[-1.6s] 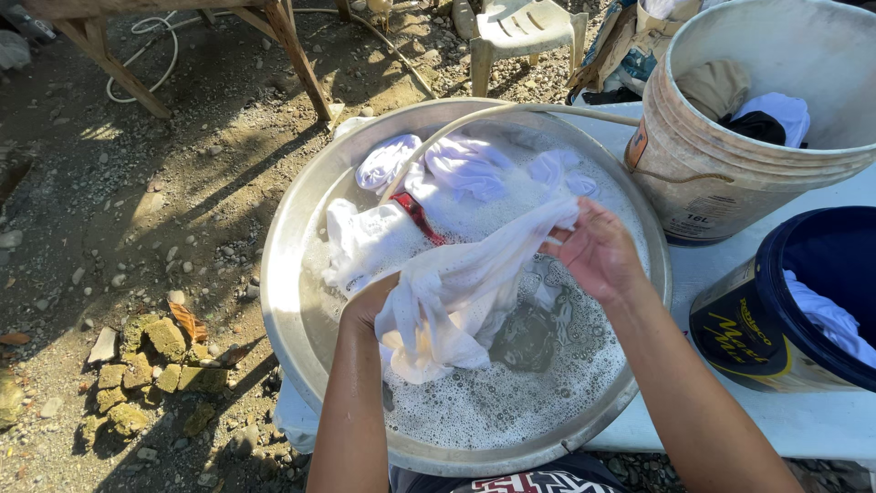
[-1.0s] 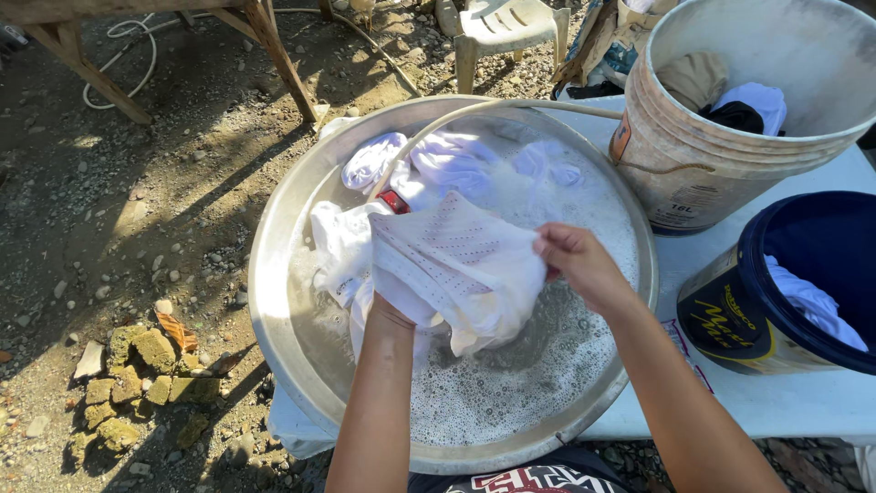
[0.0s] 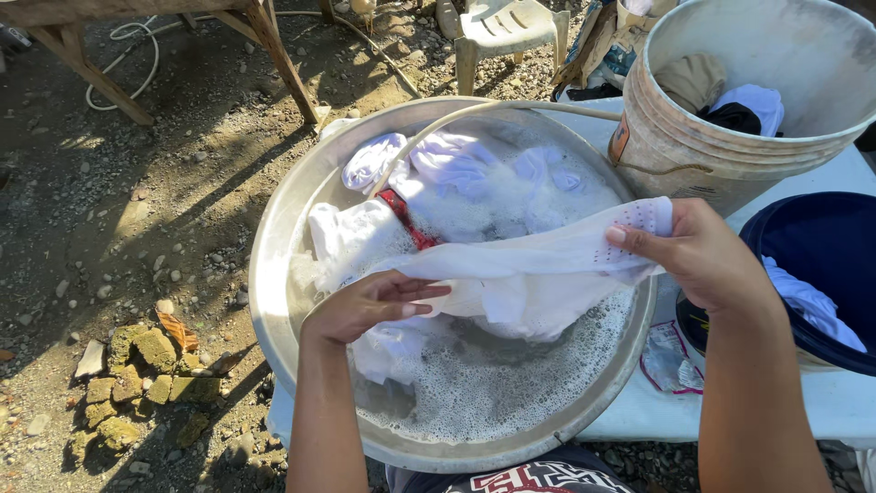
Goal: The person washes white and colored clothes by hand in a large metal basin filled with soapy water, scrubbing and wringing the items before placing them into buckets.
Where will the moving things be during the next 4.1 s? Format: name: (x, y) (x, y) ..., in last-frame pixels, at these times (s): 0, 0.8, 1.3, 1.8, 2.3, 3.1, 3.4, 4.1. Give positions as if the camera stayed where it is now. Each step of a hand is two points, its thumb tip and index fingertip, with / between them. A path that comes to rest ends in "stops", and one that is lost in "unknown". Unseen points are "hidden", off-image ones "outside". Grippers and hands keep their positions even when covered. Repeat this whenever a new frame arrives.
white perforated knit garment: (534, 274) (486, 292) (497, 302) (484, 315) (468, 324) (485, 342) (500, 339) (486, 313)
left hand: (410, 308)/(433, 283) (422, 307)/(416, 294) (480, 314)/(479, 324) (444, 309)/(445, 276) (427, 326)/(417, 320) (474, 266)/(484, 268) (489, 263)/(502, 266) (425, 218)/(438, 213)
right hand: (615, 235)/(604, 236) (514, 340)/(520, 316) (543, 320)/(542, 284) (480, 406)/(465, 372) (492, 289)/(494, 273) (440, 315)/(457, 313) (474, 289)/(479, 290) (531, 310)/(538, 295)

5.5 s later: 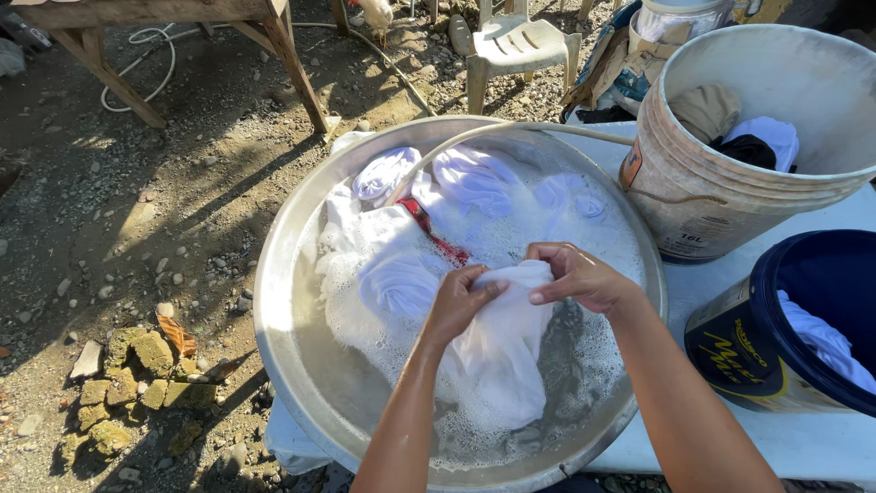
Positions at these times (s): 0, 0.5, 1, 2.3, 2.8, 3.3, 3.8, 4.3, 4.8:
white perforated knit garment: (504, 336) (500, 319) (500, 351) (509, 334) (522, 357) (523, 354) (544, 320) (513, 343) (514, 339)
left hand: (507, 288)/(503, 287) (443, 268)/(438, 278) (491, 286)/(495, 281) (421, 277)/(426, 286) (491, 289)/(508, 295) (509, 284)/(523, 296) (520, 334)/(519, 335) (475, 323)/(465, 308) (487, 282)/(487, 266)
right hand: (527, 296)/(531, 279) (571, 287)/(554, 272) (463, 333)/(476, 322) (571, 275)/(571, 281) (467, 336)/(475, 327) (525, 292)/(539, 276) (589, 274)/(592, 263) (529, 333)/(529, 318) (490, 293)/(491, 266)

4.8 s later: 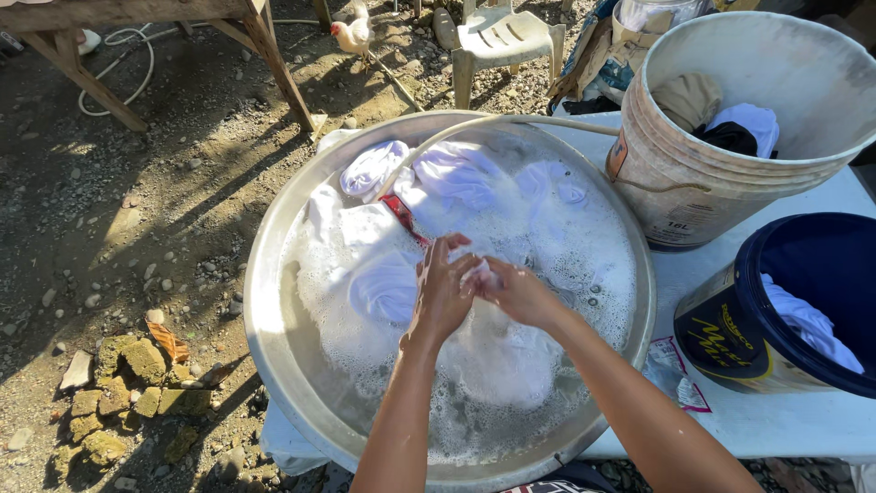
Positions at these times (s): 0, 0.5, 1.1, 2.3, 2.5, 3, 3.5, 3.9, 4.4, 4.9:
white perforated knit garment: (504, 336) (535, 191) (504, 317) (475, 251) (475, 263) (482, 281) (498, 265) (506, 301) (484, 307) (521, 291)
left hand: (475, 279)/(475, 263) (537, 294)/(505, 257) (461, 326)/(447, 296) (430, 267)/(475, 259) (416, 261)/(441, 239) (435, 248)/(455, 231) (447, 251)/(458, 236) (519, 304)/(513, 275) (550, 322)/(554, 308) (560, 343)/(570, 332)
right hand: (479, 290)/(480, 263) outside (555, 310)/(553, 301) (491, 228)/(489, 215) (498, 259)/(497, 234) (518, 297)/(503, 280) (506, 273)/(545, 242) (482, 250)/(478, 259) (456, 301)/(448, 291) (493, 250)/(505, 251)

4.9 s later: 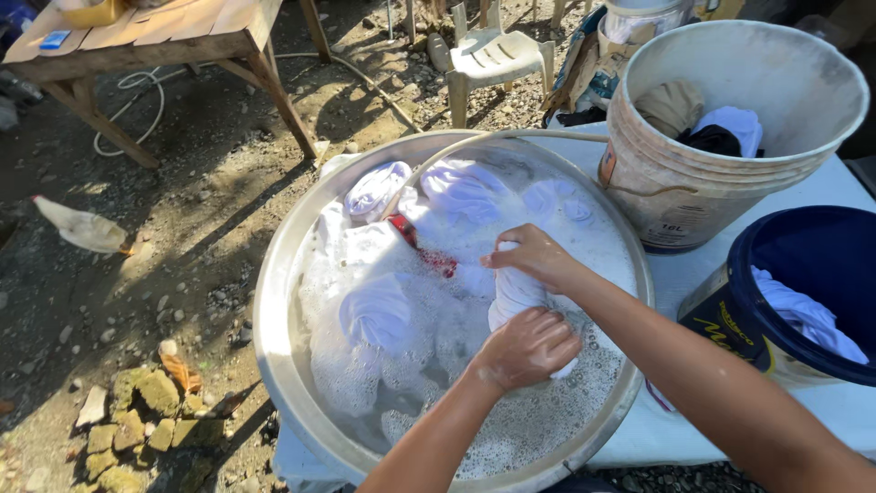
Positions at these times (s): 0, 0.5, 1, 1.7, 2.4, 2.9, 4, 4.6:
white perforated knit garment: (520, 301) (741, 291) (741, 329) stops
lavender-white garment: (378, 312) (378, 312) (378, 312) (378, 312) (378, 312) (447, 304) (485, 340) (471, 338)
dark blue bucket: (783, 299) (783, 299) (762, 298) (759, 307) (739, 314) stops
left hand: (559, 351)/(568, 340) (730, 241)/(733, 209) (737, 248)/(739, 223) (646, 308)/(657, 294) (470, 358)/(463, 363) (414, 301)/(416, 292) (466, 367)/(455, 329) (472, 291)/(480, 295)
right hand: (488, 263)/(501, 263) (875, 278)/(857, 287) outside (682, 328)/(699, 317) (474, 361)/(480, 352) (438, 293)/(460, 266) (514, 355)/(513, 320) (459, 360)/(466, 345)

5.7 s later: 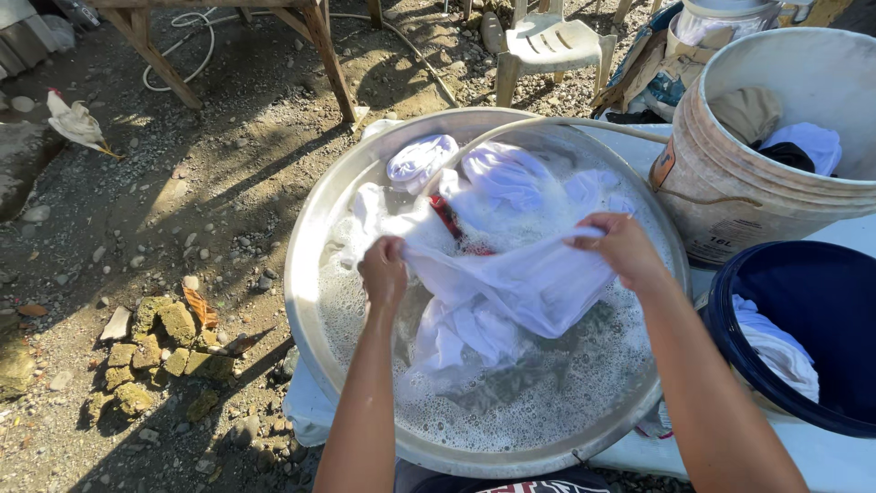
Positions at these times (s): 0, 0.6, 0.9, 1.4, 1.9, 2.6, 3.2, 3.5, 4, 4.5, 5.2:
lavender-white garment: (500, 290) (494, 260) (465, 284) (534, 257) (532, 292) (498, 282) (495, 334) (500, 343) (482, 313) (487, 267) (501, 266)
left hand: (394, 246)/(404, 249) (348, 205)/(360, 204) (406, 229)/(412, 232) (460, 273)/(445, 268) (523, 316)/(508, 289) (412, 263)/(412, 259) (453, 262)/(459, 255) (494, 263)/(506, 261) (438, 252)/(411, 228) (438, 235)/(476, 237) (480, 225)/(482, 236)
right hand: (569, 244)/(575, 235) (604, 185)/(611, 172) (504, 284)/(502, 270) (620, 148)/(620, 146) (541, 232)/(545, 222) (589, 222)/(619, 193) (454, 301)/(478, 295) (489, 244)/(494, 238) (514, 315)/(536, 272) (499, 200)/(494, 175) (499, 193)/(514, 215)

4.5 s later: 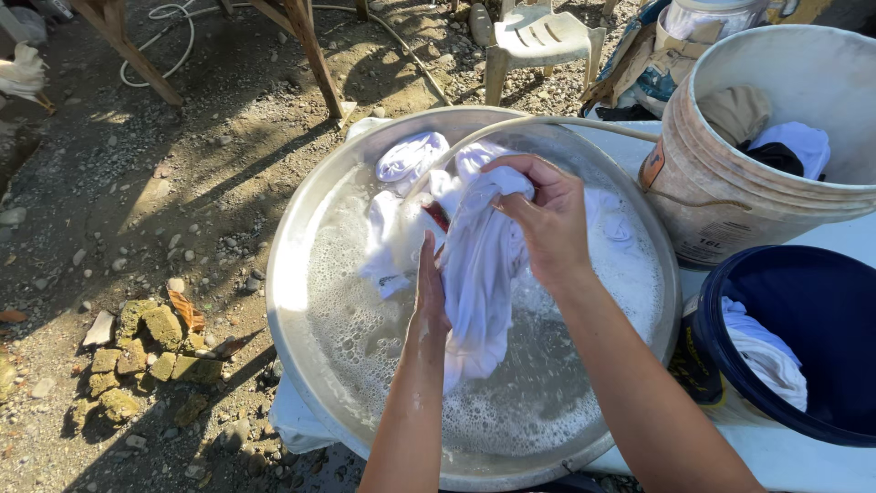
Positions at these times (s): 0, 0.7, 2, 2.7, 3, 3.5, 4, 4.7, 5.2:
lavender-white garment: (479, 274) (493, 270) (447, 253) (468, 311) (478, 319) (486, 352) (495, 365) (489, 358) (485, 369)
left hand: (428, 239)/(467, 240) (471, 228)/(474, 239) (358, 206)/(362, 215) (425, 234)/(433, 242) (420, 267)/(404, 254) (458, 268)/(462, 267) (463, 269)/(486, 271) (444, 287)/(441, 303) (456, 303)/(445, 304)
right hand: (490, 208)/(485, 182) (490, 195)/(507, 217) (556, 267)/(548, 240) (526, 291)/(521, 282) (560, 242)/(557, 233) (458, 292)/(471, 285) (455, 295)/(459, 290) (505, 297)/(521, 273) (521, 318)/(523, 297)

